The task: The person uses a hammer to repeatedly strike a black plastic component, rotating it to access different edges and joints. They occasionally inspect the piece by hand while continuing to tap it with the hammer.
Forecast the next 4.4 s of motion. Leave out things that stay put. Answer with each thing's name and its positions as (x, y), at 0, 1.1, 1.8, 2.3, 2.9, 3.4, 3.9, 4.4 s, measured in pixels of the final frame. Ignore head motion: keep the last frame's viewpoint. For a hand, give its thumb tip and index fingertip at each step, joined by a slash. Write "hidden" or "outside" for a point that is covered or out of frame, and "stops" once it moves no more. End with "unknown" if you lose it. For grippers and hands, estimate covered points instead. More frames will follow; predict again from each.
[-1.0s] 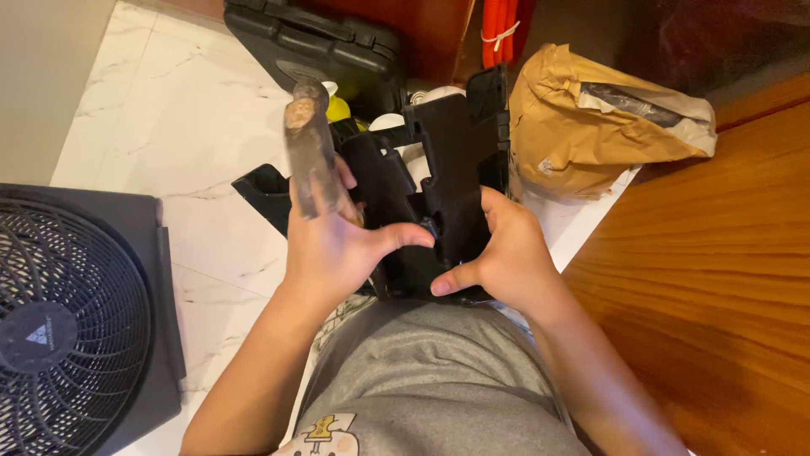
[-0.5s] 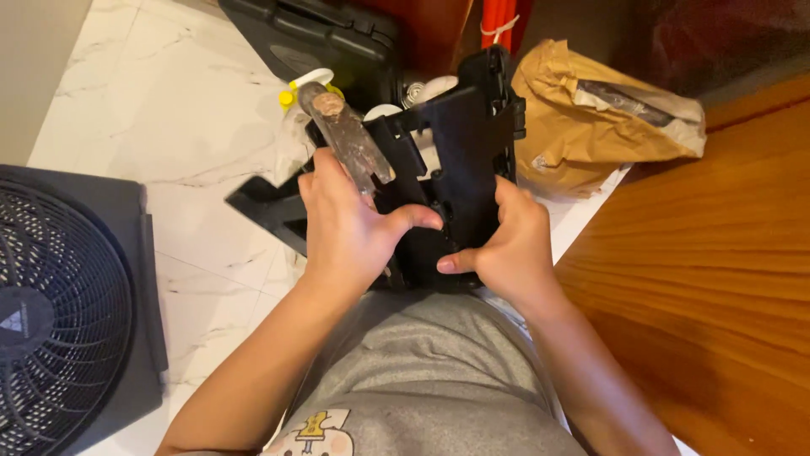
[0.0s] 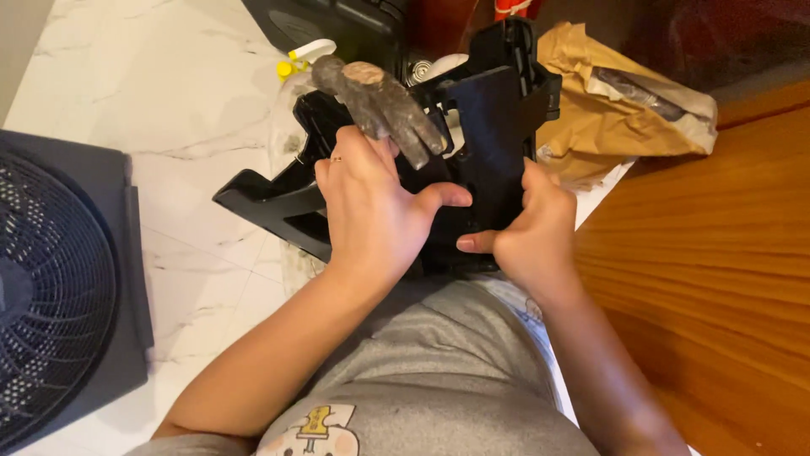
claw hammer: (376, 127) (323, 224) (234, 376) (377, 282) (384, 318) (336, 292) (388, 170) (401, 189)
black plastic folding stool: (424, 165) (459, 164) (459, 169) (440, 169) (455, 175) (464, 169) (469, 163) (466, 149)
left hand: (468, 191)/(383, 145) (335, 247)/(347, 232) (364, 296)/(361, 286) (370, 312)/(364, 296) (370, 319)/(388, 279) (362, 304)/(359, 283) (451, 244)/(406, 176) (459, 256)/(410, 185)
right hand: (461, 243)/(487, 169) (489, 193)/(483, 156) (499, 185)/(481, 158) (489, 185)/(475, 163) (479, 197)/(478, 164) (489, 186)/(485, 159) (489, 191)/(483, 168) (480, 207)/(487, 183)

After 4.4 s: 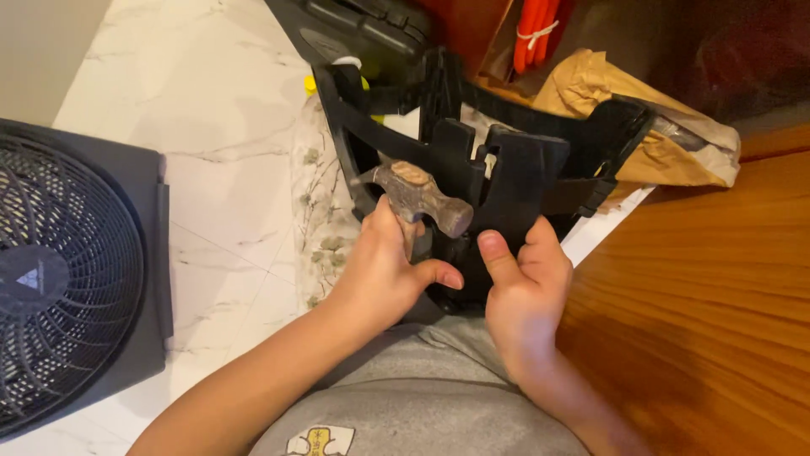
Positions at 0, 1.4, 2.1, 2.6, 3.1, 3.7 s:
claw hammer: (410, 213) (406, 171) (397, 184) (360, 179) (428, 132) (436, 102)
black plastic folding stool: (475, 177) (465, 171) (450, 186) (465, 199) (453, 204) (444, 204)
left hand: (463, 281)/(419, 209) (460, 218)/(411, 186) (480, 232)/(409, 205) (434, 198)/(398, 149) (456, 160)/(445, 156) (487, 177)/(470, 139)
right hand: (485, 235)/(494, 211) (442, 225)/(501, 229) (510, 196)/(583, 142) (469, 220)/(525, 150) (470, 171)/(511, 140) (459, 191)/(513, 134)

